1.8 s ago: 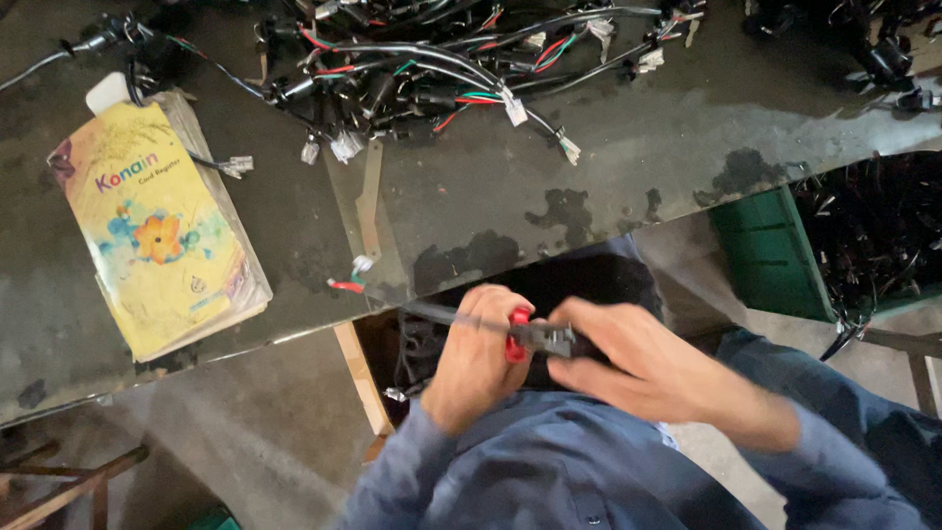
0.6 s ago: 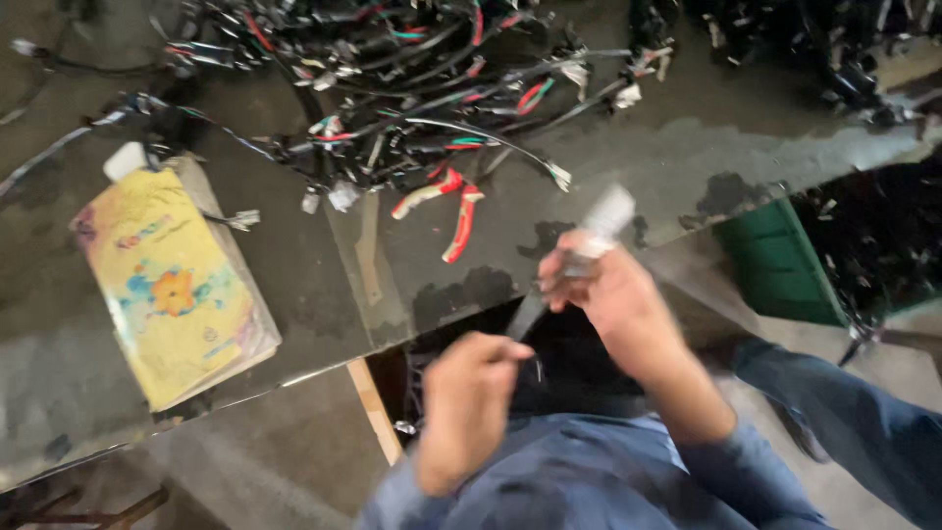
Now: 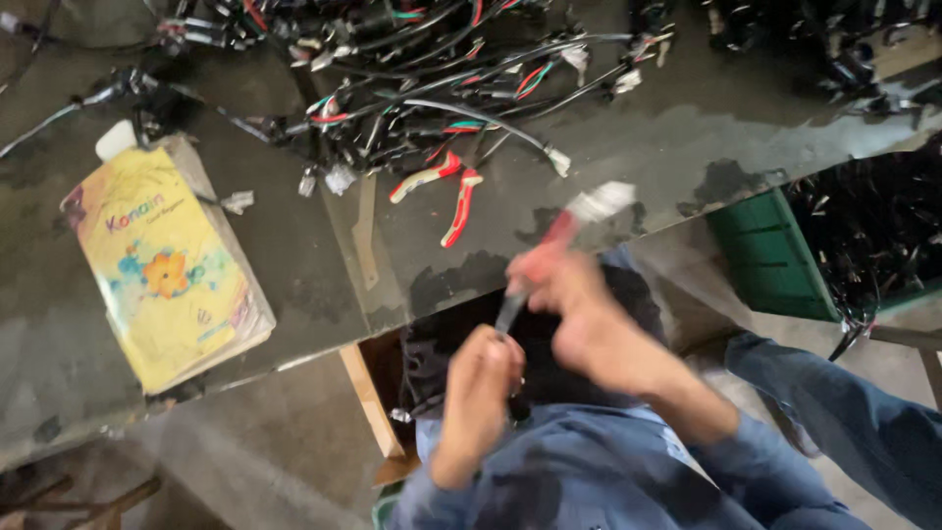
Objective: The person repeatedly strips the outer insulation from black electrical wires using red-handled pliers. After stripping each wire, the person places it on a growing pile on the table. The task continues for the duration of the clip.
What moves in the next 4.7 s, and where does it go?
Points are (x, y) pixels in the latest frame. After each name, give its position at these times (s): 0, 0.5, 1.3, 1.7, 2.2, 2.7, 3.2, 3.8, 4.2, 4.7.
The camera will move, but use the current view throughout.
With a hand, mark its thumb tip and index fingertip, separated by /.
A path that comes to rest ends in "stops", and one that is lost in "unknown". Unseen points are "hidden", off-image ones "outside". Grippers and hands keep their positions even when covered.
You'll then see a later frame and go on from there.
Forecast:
black cable with key switch: (514, 305) (401, 330) (271, 272) (51, 138) stops
black cable with key switch: hidden hidden hidden hidden (561, 316) (445, 312) (439, 283) (445, 266) (422, 281) (450, 277)
left hand: (500, 334)/(516, 353) (402, 360)/(443, 360) (290, 296)/(308, 268) (392, 105)/(380, 72) (538, 343)/(541, 328) (456, 324)/(485, 337) (482, 334)/(467, 299) (508, 341)/(494, 312) (508, 345)/(496, 310) (521, 343)/(508, 313)
right hand: (553, 325)/(533, 294) (515, 364)/(512, 337) (534, 365)/(533, 314) (534, 361)/(524, 333) (598, 263)/(573, 273) (513, 364)/(513, 340) (522, 357)/(516, 333) (522, 354)/(511, 348) (522, 360)/(516, 327) (527, 344)/(526, 317)

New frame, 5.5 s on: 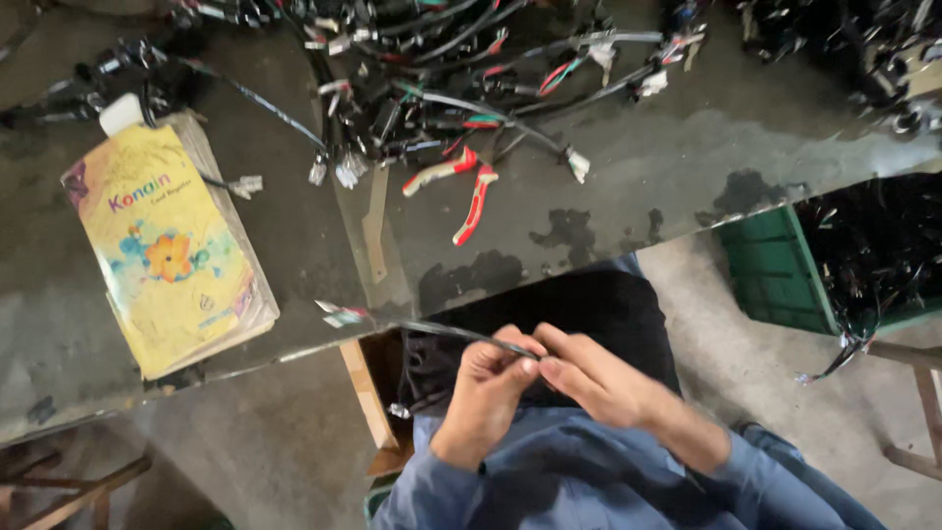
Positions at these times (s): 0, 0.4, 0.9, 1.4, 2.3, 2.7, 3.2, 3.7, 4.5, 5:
red-handled pliers: (471, 172) (493, 196) (541, 337) (519, 349) (523, 353) (493, 317) (485, 182) stops
black cable with key switch: (456, 333) (550, 211) (476, 279) (473, 266) (439, 334) hidden hidden hidden hidden hidden
black cable with key switch: (496, 116) (496, 116) (496, 116) (496, 116) (496, 116) (496, 116) (455, 49) (570, 317) (426, 285) (434, 277)
left hand: (548, 368)/(550, 355) (501, 219)/(476, 189) (552, 351)/(548, 327) (528, 357)/(515, 342) (536, 357)/(525, 327) (512, 337)/(487, 313) (444, 115)/(454, 95) (547, 346)/(546, 336) (508, 340)/(484, 303) (513, 337)/(491, 302)
right hand: (547, 367)/(544, 368) (580, 300)/(585, 274) (560, 348)/(547, 317) (550, 334)/(544, 305) (560, 379)/(565, 356) (697, 218)/(736, 194) (577, 295)/(593, 255) (598, 257)/(573, 280) (530, 356)/(523, 329) (525, 348)/(520, 316)

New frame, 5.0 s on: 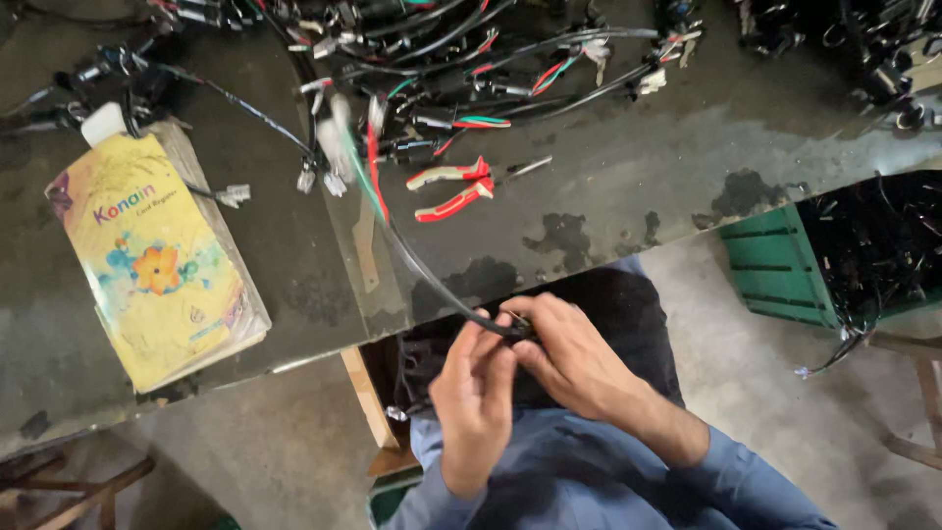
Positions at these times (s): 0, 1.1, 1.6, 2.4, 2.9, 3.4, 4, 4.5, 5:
red-handled pliers: (473, 181) (484, 222) (538, 339) (519, 352) (523, 355) (492, 268) (501, 175) stops
black cable with key switch: (427, 277) (528, 201) (480, 278) (464, 259) (435, 337) hidden hidden hidden hidden
black cable with key switch: hidden hidden hidden hidden hidden hidden (631, 185) (627, 235) (586, 300)
left hand: (509, 340)/(486, 304) (498, 235)/(481, 219) (552, 348)/(545, 328) (536, 353)/(517, 331) (531, 360)/(522, 334) (495, 285)/(473, 257) (498, 182)/(496, 148) (585, 279)/(570, 222) (538, 348)/(547, 340)
right hand: (521, 349)/(516, 315) (575, 300)/(577, 272) (564, 354)/(546, 311) (549, 326)/(556, 288) (560, 386)/(559, 354) (743, 222)/(840, 178) (620, 225)/(597, 196) (608, 299)/(583, 258) (603, 308)/(565, 304)

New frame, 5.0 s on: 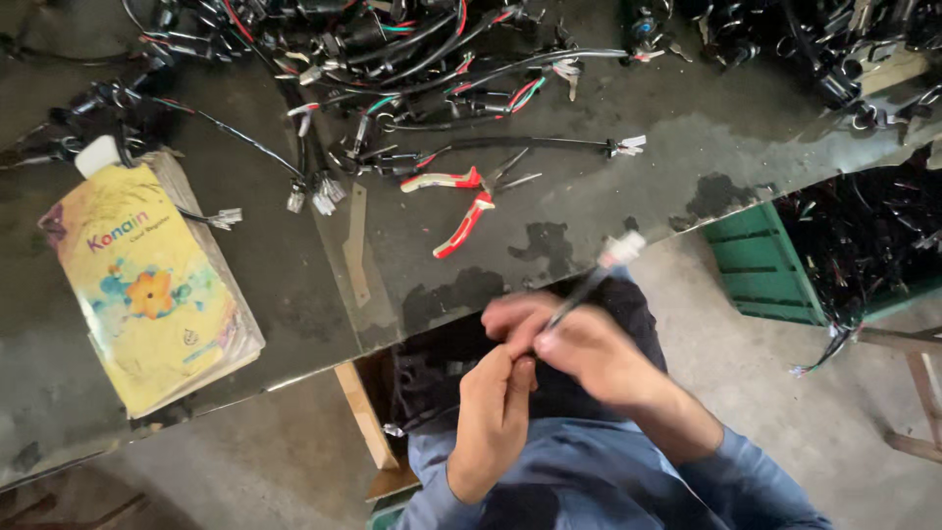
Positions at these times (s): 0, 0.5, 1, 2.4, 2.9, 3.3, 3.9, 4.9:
red-handled pliers: (474, 193) (474, 193) (474, 193) (474, 193) (474, 193) (483, 217) (521, 342) (510, 363)
black cable with key switch: (564, 309) (434, 333) (408, 302) (421, 293) (428, 333) (528, 212) (467, 276) (464, 286)
left hand: (523, 359)/(533, 352) (444, 350)/(471, 365) (481, 348)/(459, 311) (517, 360)/(519, 337) (530, 373)/(531, 361) (497, 238)/(468, 197) (533, 355)/(526, 339) (534, 364)/(519, 349)
right hand: (577, 314)/(543, 314) (515, 394)/(503, 376) (511, 368)/(510, 331) (518, 365)/(522, 341) (531, 382)/(532, 376) (553, 308)/(559, 277) (541, 351)/(525, 313) (536, 360)/(539, 333)

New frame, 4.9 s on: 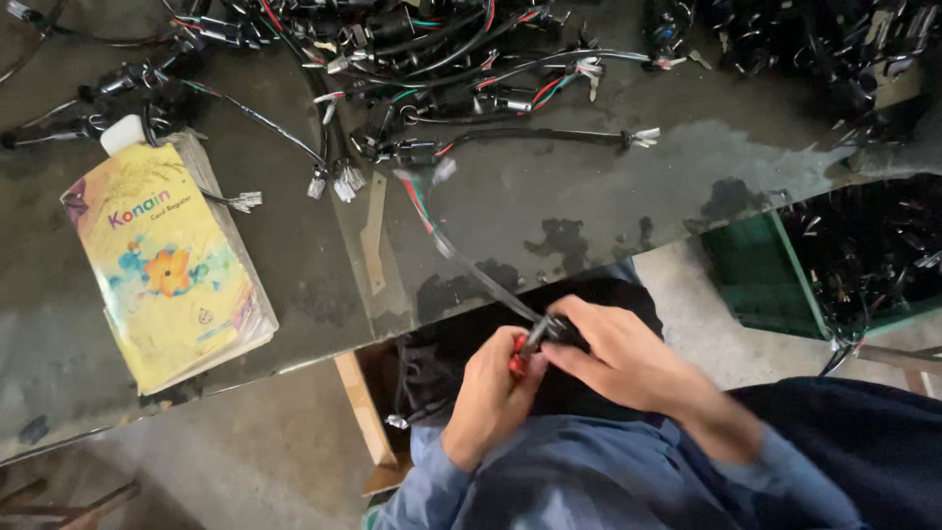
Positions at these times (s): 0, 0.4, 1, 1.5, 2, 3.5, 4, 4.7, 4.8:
red-handled pliers: (521, 355) (514, 367) (480, 169) stops
black cable with key switch: (478, 275) (469, 293) hidden hidden hidden hidden hidden hidden hidden
black cable with key switch: (515, 134) (515, 134) (522, 118) (551, 306) (570, 321) (422, 296) (412, 327) (489, 263) (532, 211)
left hand: (544, 357)/(528, 342) (530, 370)/(517, 352) (440, 154)/(432, 102) (519, 323)/(540, 326) (540, 347)/(540, 351) (508, 341)/(483, 309) (526, 353)/(523, 321) (538, 319)/(508, 263) (509, 222)/(467, 167)
right hand: (548, 352)/(552, 326) (541, 358)/(545, 328) (568, 284)/(592, 244) (515, 420)/(494, 373) (589, 279)/(567, 294) (517, 371)/(510, 335) (521, 358)/(523, 335) (570, 347)/(559, 326) (572, 326)/(573, 292)

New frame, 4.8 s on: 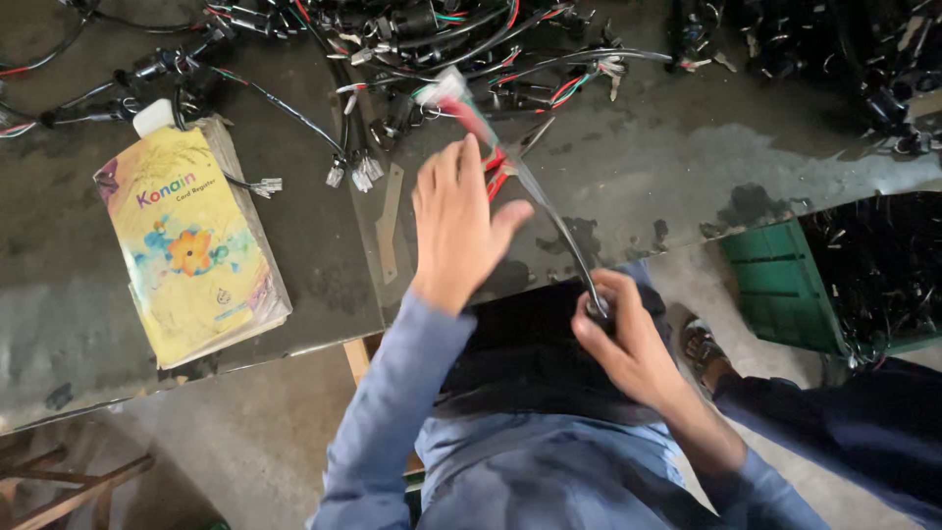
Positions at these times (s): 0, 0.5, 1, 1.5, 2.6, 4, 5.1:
red-handled pliers: (497, 166) (536, 343) (530, 349) (534, 362) (506, 253) (499, 191) (499, 191)
black cable with key switch: (548, 209) (511, 270) (489, 268) (484, 275) hidden hidden hidden
black cable with key switch: hidden hidden hidden hidden hidden (576, 310) (468, 274)
left hand: (523, 221)/(483, 165) (548, 364)/(540, 344) (535, 359)/(524, 346) (551, 364)/(532, 347) (512, 274)/(494, 254) (544, 342)/(545, 351) (514, 344)/(497, 305)
right hand: (582, 326)/(584, 293) (582, 346)/(569, 302) (558, 337)/(553, 304) (561, 338)/(566, 304) (661, 212)/(683, 185) (593, 268)/(570, 282) (533, 362)/(518, 335)

